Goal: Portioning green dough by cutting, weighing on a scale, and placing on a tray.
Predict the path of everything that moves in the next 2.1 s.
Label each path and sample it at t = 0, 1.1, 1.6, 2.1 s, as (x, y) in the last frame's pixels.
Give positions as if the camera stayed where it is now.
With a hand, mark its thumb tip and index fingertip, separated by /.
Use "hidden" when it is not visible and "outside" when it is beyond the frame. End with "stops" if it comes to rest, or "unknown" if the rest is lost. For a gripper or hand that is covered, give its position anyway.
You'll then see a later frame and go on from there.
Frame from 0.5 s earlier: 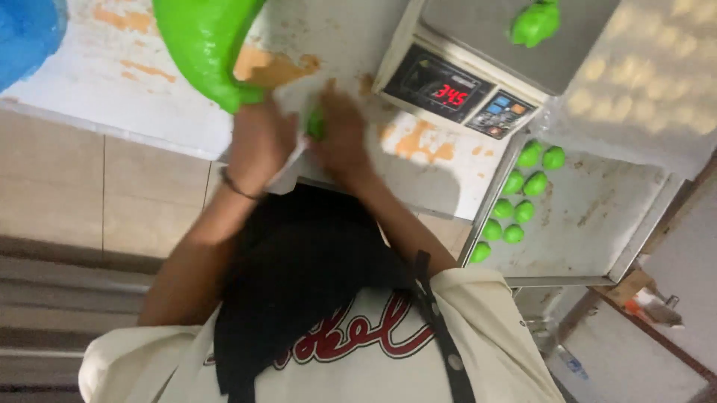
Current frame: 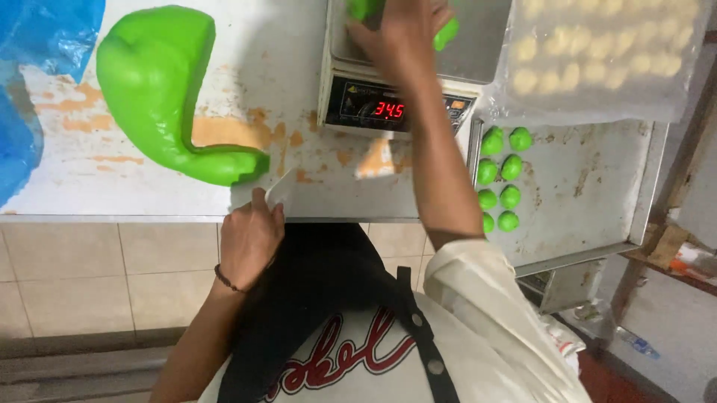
white dough scraper: (272, 195) (243, 201) (257, 209) (287, 206)
small green dough piece: (444, 31) (290, 168) (384, 170) (480, 173)
small green dough piece: (363, 8) hidden outside outside
left hand: (276, 209)/(262, 203) (248, 191)/(221, 190) (258, 200)/(219, 189) (289, 195)/(269, 168)
right hand: (352, 32)/outside (280, 193)/(276, 168) (317, 161)/(322, 160) (479, 184)/(482, 163)

